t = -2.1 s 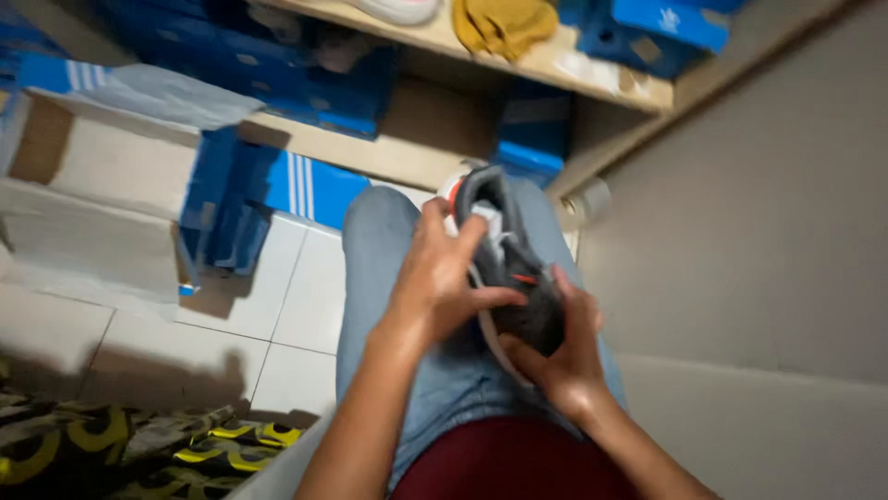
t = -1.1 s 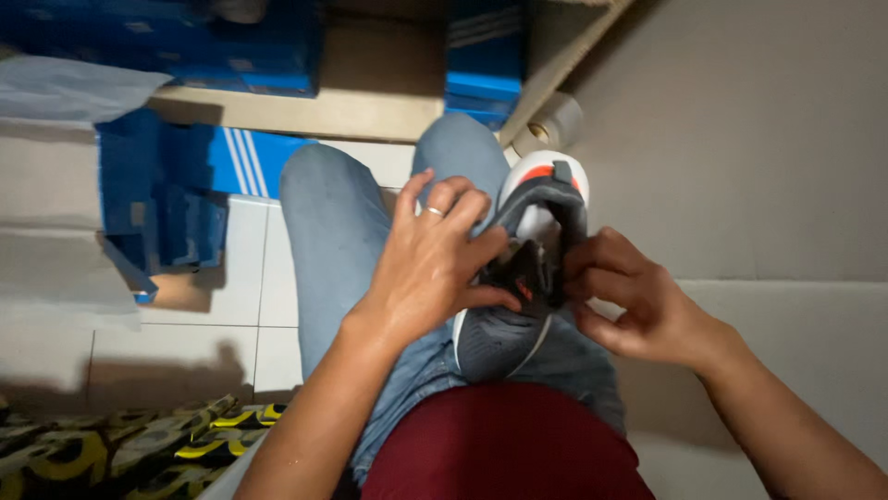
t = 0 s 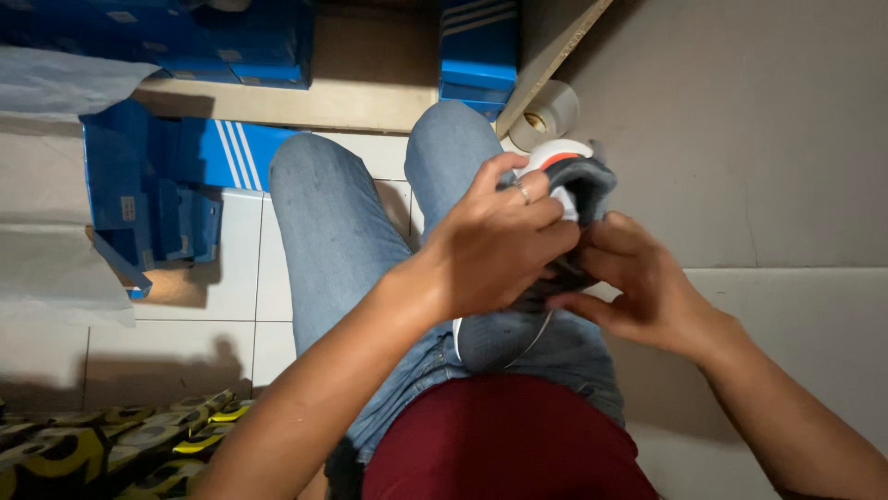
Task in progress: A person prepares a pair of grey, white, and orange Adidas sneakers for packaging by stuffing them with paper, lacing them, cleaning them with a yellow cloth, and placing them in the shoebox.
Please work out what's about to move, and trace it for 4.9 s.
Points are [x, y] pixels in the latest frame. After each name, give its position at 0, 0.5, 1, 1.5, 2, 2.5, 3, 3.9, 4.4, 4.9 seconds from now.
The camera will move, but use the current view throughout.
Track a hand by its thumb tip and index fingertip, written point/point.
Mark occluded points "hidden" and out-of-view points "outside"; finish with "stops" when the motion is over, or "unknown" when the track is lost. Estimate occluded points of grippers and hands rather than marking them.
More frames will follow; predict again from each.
grey, white and orange sneaker: [538, 257] [529, 175] [525, 198] [529, 187] [528, 188] [527, 190] [528, 172] [501, 177] [479, 180] [498, 177]
crumpled white stuffing paper: [563, 204] [577, 150] [549, 207] [552, 203] [554, 201] [545, 219] [542, 204] [538, 181] [503, 185] [534, 176]
left hand: [551, 259]/[553, 251] [553, 245]/[496, 180] [510, 197]/[515, 167] [561, 203]/[569, 193] [531, 202]/[529, 159] [521, 204]/[521, 161] [555, 203]/[562, 189] [507, 204]/[532, 157] [487, 199]/[500, 141] [510, 191]/[532, 151]
right hand: [552, 312]/[563, 284] [525, 191]/[555, 205] [509, 294]/[508, 251] [536, 262]/[564, 138] [557, 198]/[552, 161] [599, 227]/[596, 192] [564, 290]/[543, 241] [528, 304]/[532, 264] [518, 299]/[496, 236] [550, 281]/[539, 190]

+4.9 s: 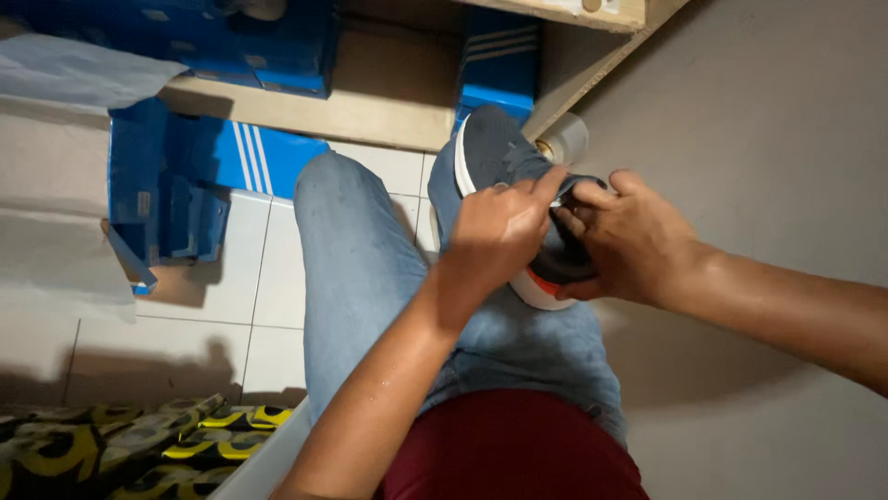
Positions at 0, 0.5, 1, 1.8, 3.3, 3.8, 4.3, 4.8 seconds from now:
grey, white and orange sneaker: [527, 201] [529, 199] [542, 207] [521, 209] [564, 225] [525, 265] [515, 268] [511, 272]
crumpled white stuffing paper: [559, 203] hidden hidden [513, 225] hidden hidden hidden hidden
left hand: [540, 216]/[565, 180] [549, 211]/[567, 194] [539, 234]/[572, 190] [548, 297]/[553, 265] [538, 288]/[543, 268] [531, 358]/[522, 276] [524, 311]/[497, 291] [531, 343]/[501, 271]
right hand: [569, 305]/[563, 216] [569, 282]/[545, 235] [550, 285]/[548, 280] [540, 218]/[550, 218] [701, 221]/[657, 216] [591, 281]/[597, 243] [570, 266]/[577, 269] [571, 266]/[576, 273]

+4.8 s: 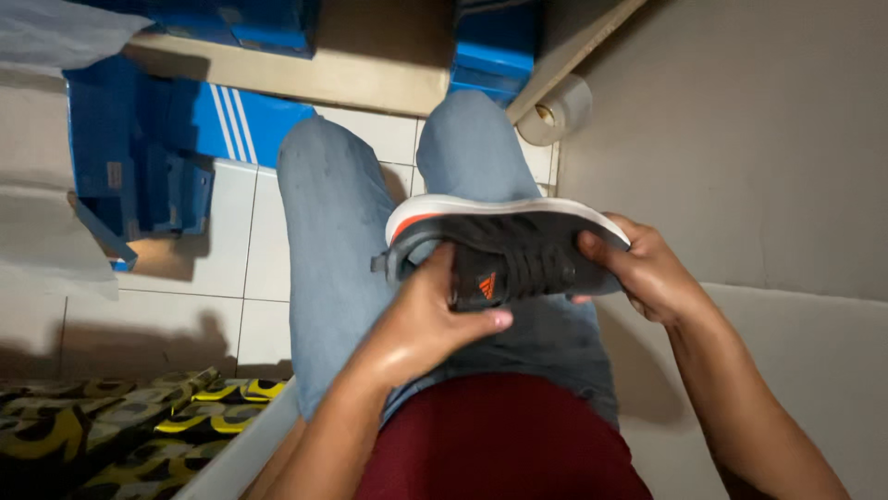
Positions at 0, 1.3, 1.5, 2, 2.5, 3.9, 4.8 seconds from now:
grey, white and orange sneaker: [499, 250] [495, 249] [491, 243] [483, 228] [485, 218] [546, 166] [413, 169]
left hand: [518, 327]/[489, 249] [466, 251]/[469, 251] [470, 264]/[476, 244] [445, 241]/[450, 226] [451, 231]/[422, 203] [512, 186]/[451, 105] [405, 235]/[422, 225]
right hand: [564, 244]/[569, 251] [559, 250]/[560, 249] [551, 238]/[555, 235] [567, 196]/[553, 212] [574, 183]/[572, 162] [623, 126]/[594, 85] outside

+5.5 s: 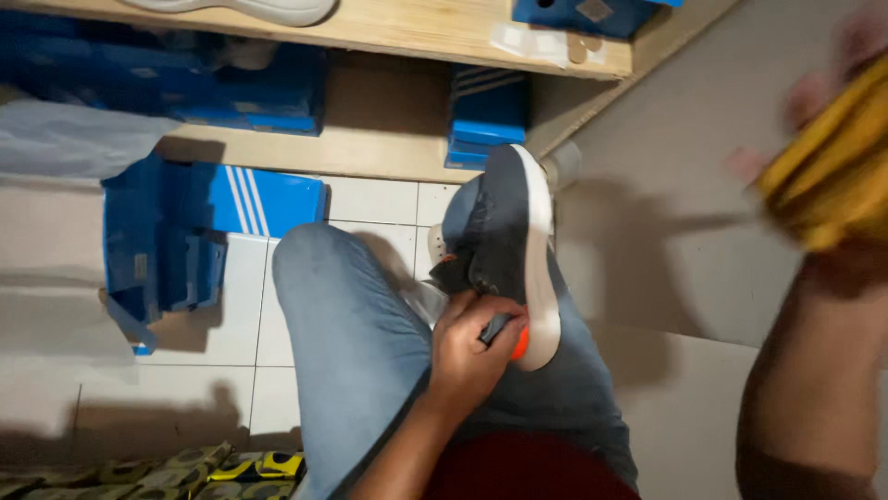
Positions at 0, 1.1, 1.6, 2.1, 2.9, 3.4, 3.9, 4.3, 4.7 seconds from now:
grey, white and orange sneaker: [506, 256] [521, 242] [523, 250] [509, 248] [519, 249] [514, 251] [507, 258] [486, 265] [395, 202]
yellow cloth: [830, 160] [554, 153] [567, 299] [548, 286] [565, 279] [563, 262] [569, 310] [560, 337] [537, 267]
left hand: [519, 326]/[522, 320] [535, 308]/[540, 307] [537, 324]/[540, 323] [516, 315]/[517, 311] [533, 313]/[538, 317] [535, 358]/[506, 337] [546, 387]/[523, 335] [525, 359]/[514, 329] [499, 256]/[455, 214]
right hand: outside [574, 201]/[547, 161] [593, 347]/[560, 295] [578, 328]/[530, 300] [604, 324]/[578, 298] [598, 307]/[552, 249] [584, 343]/[553, 308] [592, 372]/[554, 338] [554, 295]/[526, 256]

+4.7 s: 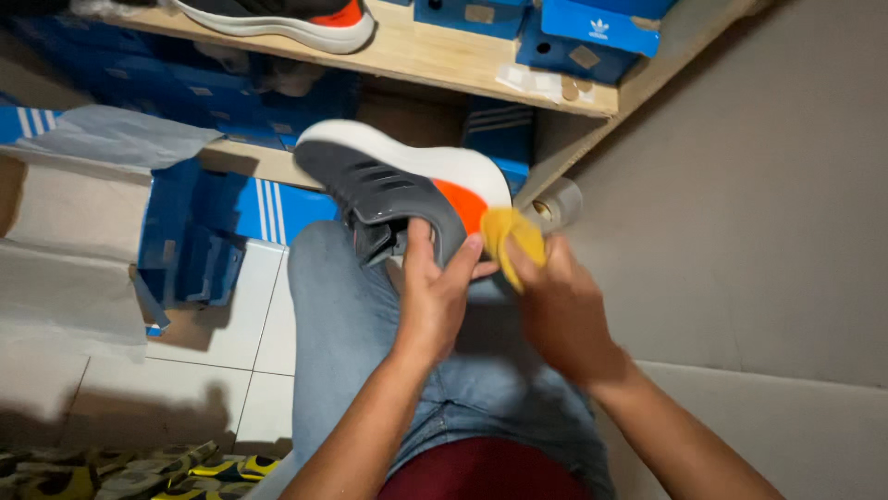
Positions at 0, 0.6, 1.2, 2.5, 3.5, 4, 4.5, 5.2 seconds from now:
grey, white and orange sneaker: [400, 187] [371, 154] [364, 209] [380, 232] [397, 225] [426, 235] stops
yellow cloth: [512, 243] [469, 166] [433, 215] [449, 231] [460, 222] [461, 199] [496, 260] [495, 280]
left hand: [484, 240]/[451, 205] [442, 203]/[417, 179] [327, 208]/[347, 202] [398, 244]/[400, 270] [414, 253]/[398, 249] [434, 266]/[416, 267] [441, 258]/[432, 252] [426, 255]/[418, 240]
right hand: [535, 290]/[511, 250] [496, 217]/[450, 161] [463, 246]/[440, 228] [483, 269]/[447, 234] [494, 261]/[467, 230] [466, 251]/[464, 208] [507, 297]/[491, 261] [505, 315]/[489, 276]

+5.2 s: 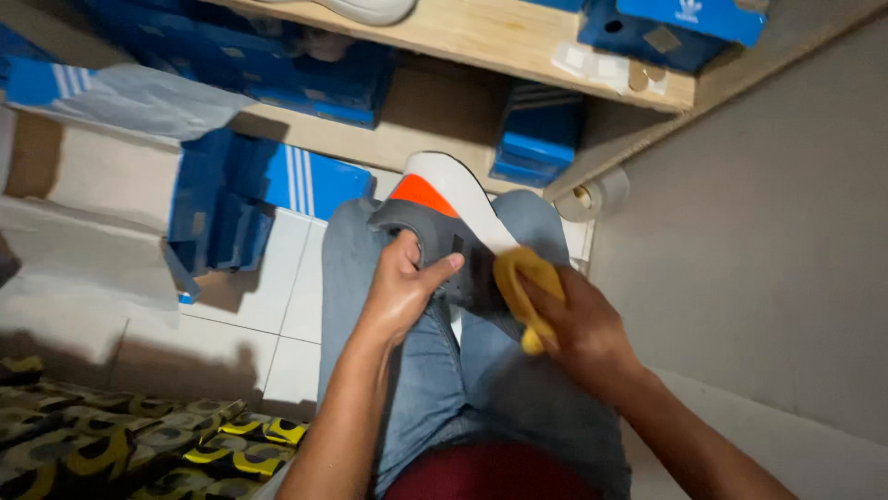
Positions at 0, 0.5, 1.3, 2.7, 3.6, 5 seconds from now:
grey, white and orange sneaker: [458, 243] [442, 250] [447, 257] [504, 229] [504, 261] [517, 267]
yellow cloth: [529, 292] [499, 252] [550, 299] [597, 247] [597, 276] [648, 243]
left hand: [455, 263]/[448, 245] [445, 266]/[434, 254] [435, 248]/[424, 239] [455, 298]/[437, 289] [439, 309]/[420, 304] [495, 306]/[425, 248]
right hand: [536, 330]/[522, 287] [510, 286]/[505, 250] [567, 339]/[549, 306] [587, 222]/[591, 196] [559, 273]/[586, 250] [644, 273]/[642, 258]

